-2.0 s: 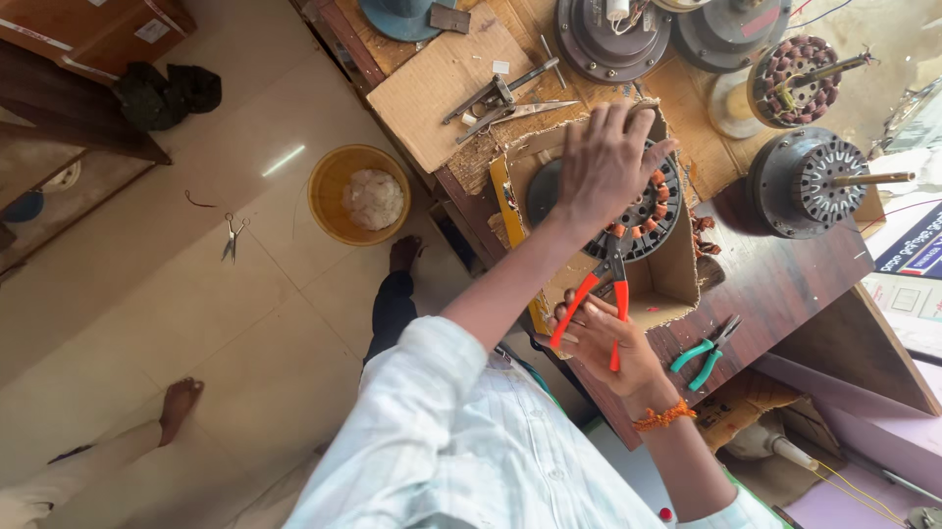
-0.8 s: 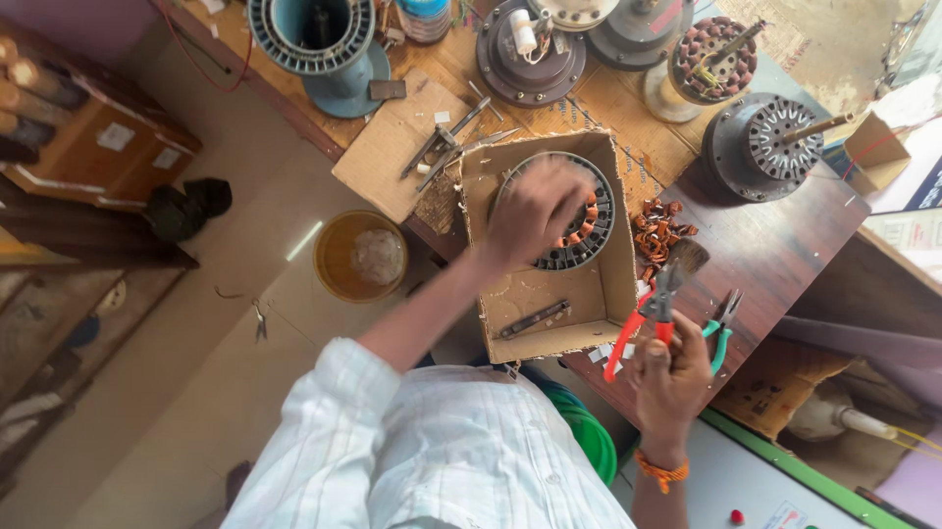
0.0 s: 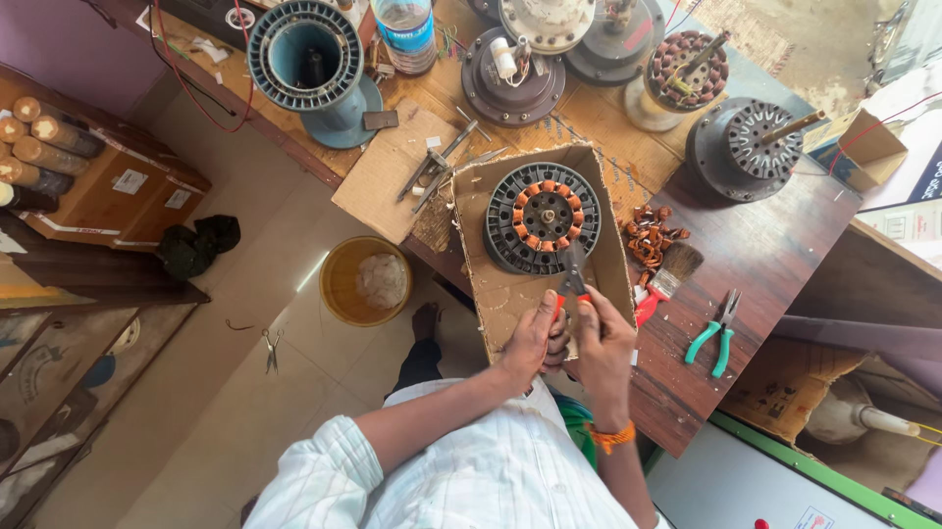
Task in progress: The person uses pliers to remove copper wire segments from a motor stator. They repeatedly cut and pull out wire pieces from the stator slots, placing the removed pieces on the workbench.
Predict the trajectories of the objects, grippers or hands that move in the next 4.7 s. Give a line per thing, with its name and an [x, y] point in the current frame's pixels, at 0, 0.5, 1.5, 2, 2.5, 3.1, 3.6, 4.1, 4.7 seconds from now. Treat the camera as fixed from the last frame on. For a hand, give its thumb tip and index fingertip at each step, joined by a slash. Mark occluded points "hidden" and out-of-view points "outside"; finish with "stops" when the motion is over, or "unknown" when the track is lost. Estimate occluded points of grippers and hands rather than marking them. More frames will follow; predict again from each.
red-handled cutting pliers: [574, 291] [539, 297] [538, 296] [536, 294] [519, 307] [549, 295] [603, 297] [550, 297] [538, 288]
copper-wound stator on round slotted stand: [548, 216] [542, 224] [532, 220] [532, 220] [528, 225] [537, 218] [529, 226] [529, 226] [545, 226]
left hand: [545, 290]/[547, 332] [540, 211]/[532, 211] [485, 240]/[475, 253] [508, 357]/[504, 352] [424, 309]/[439, 316] [524, 178]/[515, 166] [570, 302]/[591, 319] [523, 273]/[516, 275] [566, 199]/[575, 187]
right hand: [586, 309]/[585, 289] [567, 317]/[561, 304] [568, 313]/[559, 281] [539, 308]/[510, 313] [503, 317]/[502, 330] [545, 298]/[548, 300] [627, 311]/[618, 297] [593, 316]/[584, 295] [565, 311]/[566, 282]

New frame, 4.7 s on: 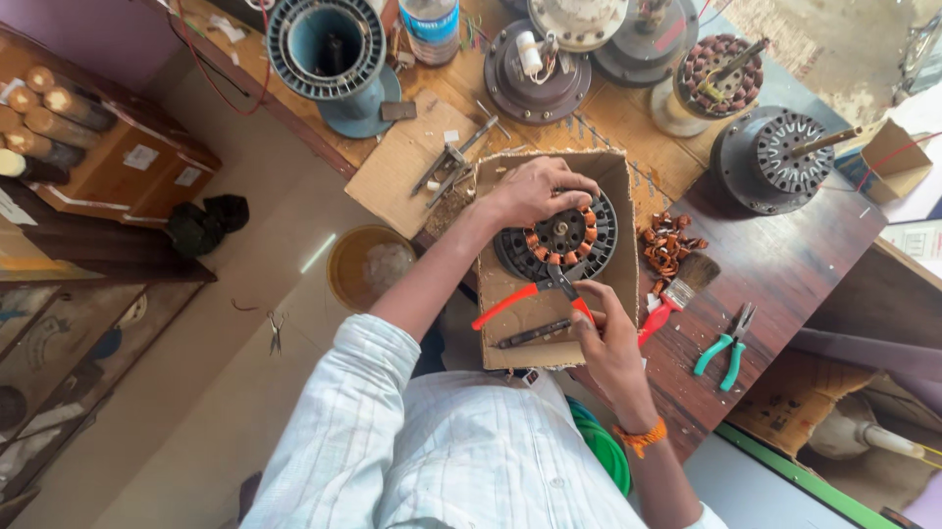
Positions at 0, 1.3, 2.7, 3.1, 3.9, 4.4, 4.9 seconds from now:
red-handled cutting pliers: [551, 289] [531, 314] [560, 298] [551, 284] [554, 289] [559, 301] [539, 307]
left hand: [583, 202]/[593, 190] [489, 328]/[488, 323] [509, 243]/[505, 243] [569, 182]/[578, 177] [494, 244]/[483, 255] [535, 357]/[524, 366] [468, 295]/[476, 295]
right hand: [577, 314]/[579, 285] [517, 329]/[504, 325] [592, 323]/[588, 295] [590, 305]/[579, 282] [598, 311]/[577, 286] [575, 303]/[535, 308] [524, 326]/[512, 325]

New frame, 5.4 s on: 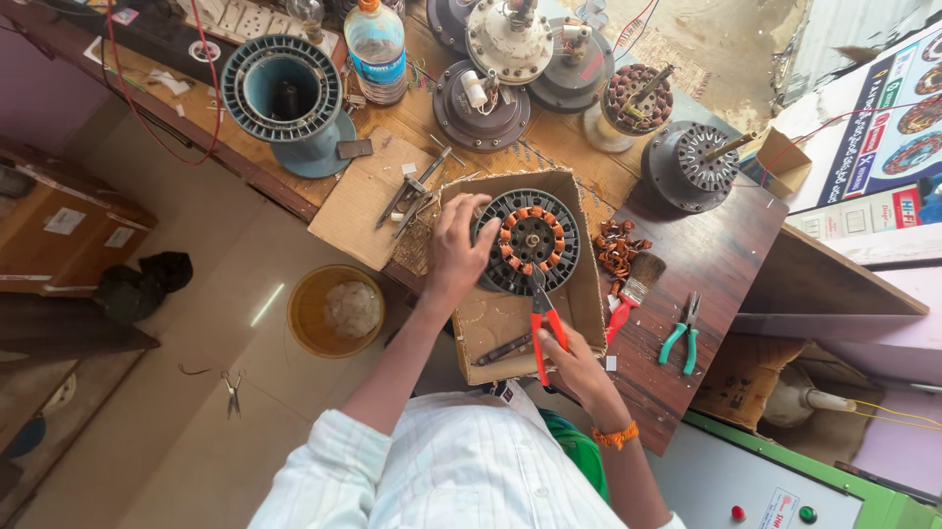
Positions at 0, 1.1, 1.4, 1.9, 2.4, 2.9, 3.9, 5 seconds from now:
red-handled cutting pliers: [543, 312] [569, 296] [540, 290] [525, 284] [525, 270] [534, 283] hidden [589, 296]
left hand: [498, 218]/[485, 196] [538, 288]/[527, 330] [518, 191]/[510, 200] [546, 209]/[547, 192] [473, 234]/[469, 230] [515, 343]/[508, 345] [475, 275]/[475, 278] [557, 296]/[584, 314]
right hand: [543, 327]/[539, 326] [601, 322]/[600, 294] [574, 313]/[572, 292] [556, 301]/[556, 281] [569, 287]/[546, 275] [555, 293]/[540, 286] unknown

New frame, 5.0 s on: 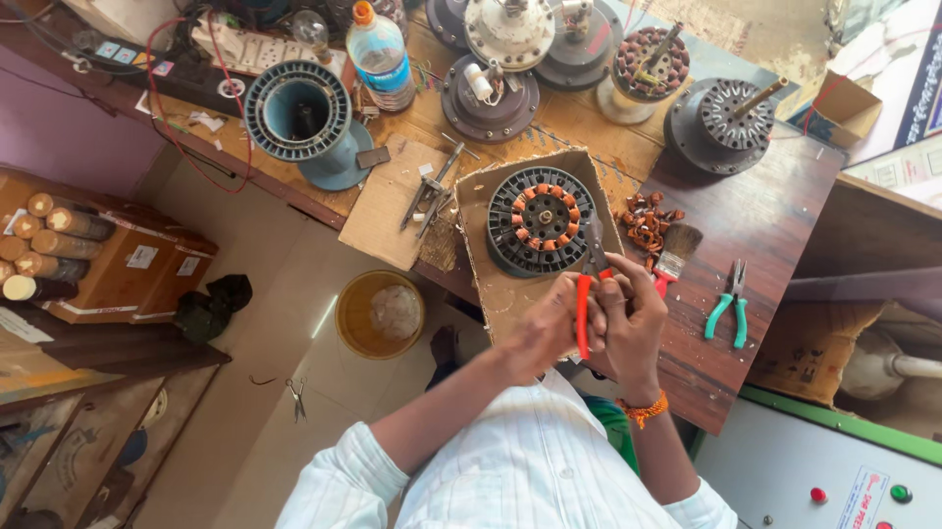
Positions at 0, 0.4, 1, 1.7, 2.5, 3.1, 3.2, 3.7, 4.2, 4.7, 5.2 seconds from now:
red-handled cutting pliers: [593, 276] [561, 281] [538, 266] [549, 273] [549, 288] [544, 291] [544, 298] [547, 292] [555, 273] [555, 263] [554, 273]
left hand: [559, 278]/[589, 294] [543, 282]/[544, 313] [546, 172]/[534, 157] [540, 169]/[537, 143] [538, 352]/[527, 360] [487, 310]/[487, 310] [498, 311]/[498, 312] [534, 281]/[549, 307] [500, 199]/[493, 195] [557, 176]/[560, 168] [549, 169]/[549, 162]
right hand: [610, 281]/[609, 259] [588, 303]/[585, 274] [569, 281]/[567, 262] [586, 275]/[571, 270] [558, 296]/[523, 312] [527, 315]/[524, 313] [537, 317]/[534, 308] [554, 293]/[556, 273] [588, 284]/[586, 266] [588, 274]/[578, 272] [585, 274]/[580, 276]

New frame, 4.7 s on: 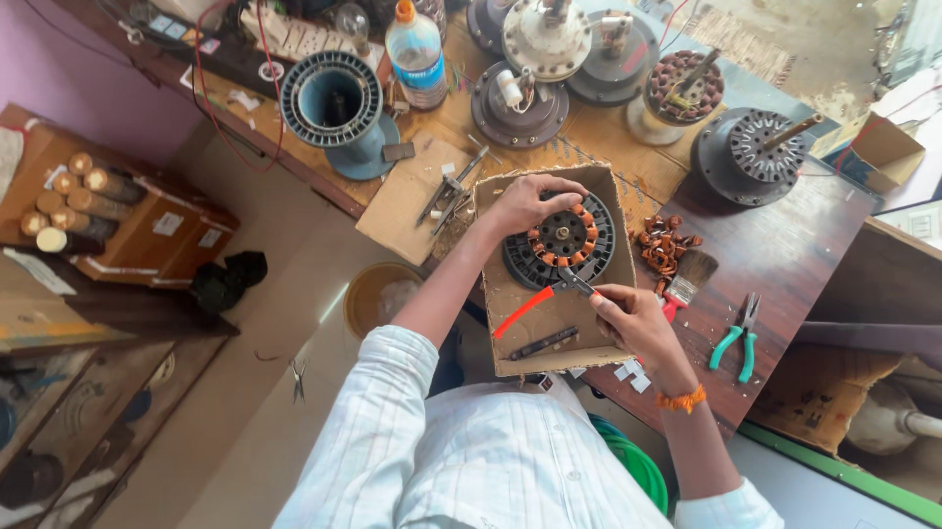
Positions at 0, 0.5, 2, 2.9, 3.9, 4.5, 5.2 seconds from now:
red-handled cutting pliers: [564, 289] [562, 298] [558, 282] [603, 312] [597, 292] [562, 284] [553, 285]
copper-wound stator on round slotted stand: [562, 234] [561, 240] [562, 218] [561, 223] [548, 221] [554, 216] [565, 228]
left hand: [575, 204]/[579, 196] [568, 196]/[569, 188] [530, 281]/[526, 286] [538, 245]/[524, 210] [568, 285]/[567, 325] [563, 178]/[557, 165] [591, 210]/[592, 191]
right hand: [595, 304]/[586, 301] [593, 303]/[588, 305] [559, 280]/[547, 276] [595, 333]/[596, 328] [610, 315]/[613, 286] [596, 309]/[591, 290] [582, 306]/[585, 286]

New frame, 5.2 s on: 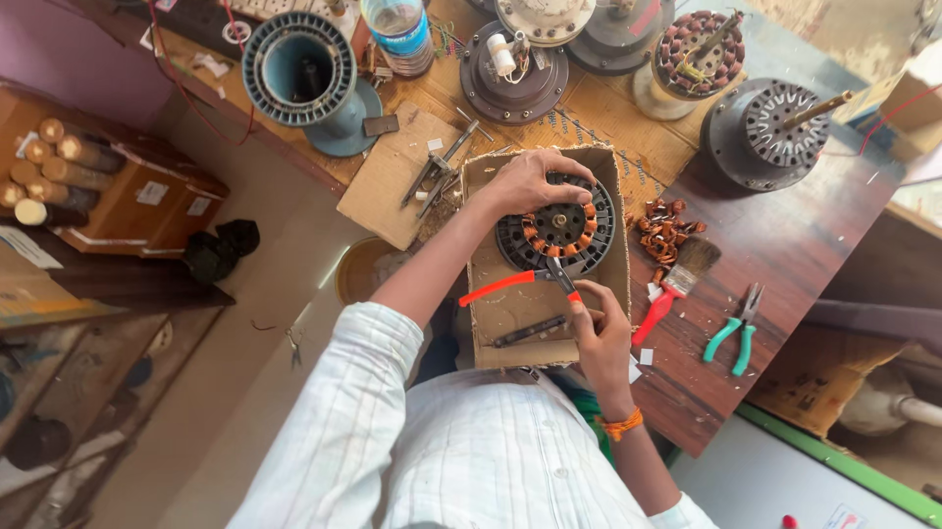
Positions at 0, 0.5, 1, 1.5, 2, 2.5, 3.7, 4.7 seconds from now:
red-handled cutting pliers: [545, 281] [543, 285] [540, 305] [529, 310] [548, 303] [590, 302] [558, 280] [540, 299]
copper-wound stator on round slotted stand: [559, 219] [549, 221] [549, 221] [548, 226] [541, 228] [536, 223] [567, 215] [539, 227]
left hand: [586, 202]/[589, 180] [488, 212]/[482, 206] [508, 369]/[504, 369] [450, 309]/[450, 310] [500, 260]/[495, 231] [564, 306]/[590, 319] [591, 206]/[595, 180] [513, 357]/[510, 360]
right hand: [574, 304]/[578, 282] [588, 307]/[563, 282] [542, 325]/[510, 325] [507, 330]/[503, 322] [536, 318]/[536, 312] [612, 317]/[602, 303] [590, 300]/[592, 271] [545, 317]/[509, 322]

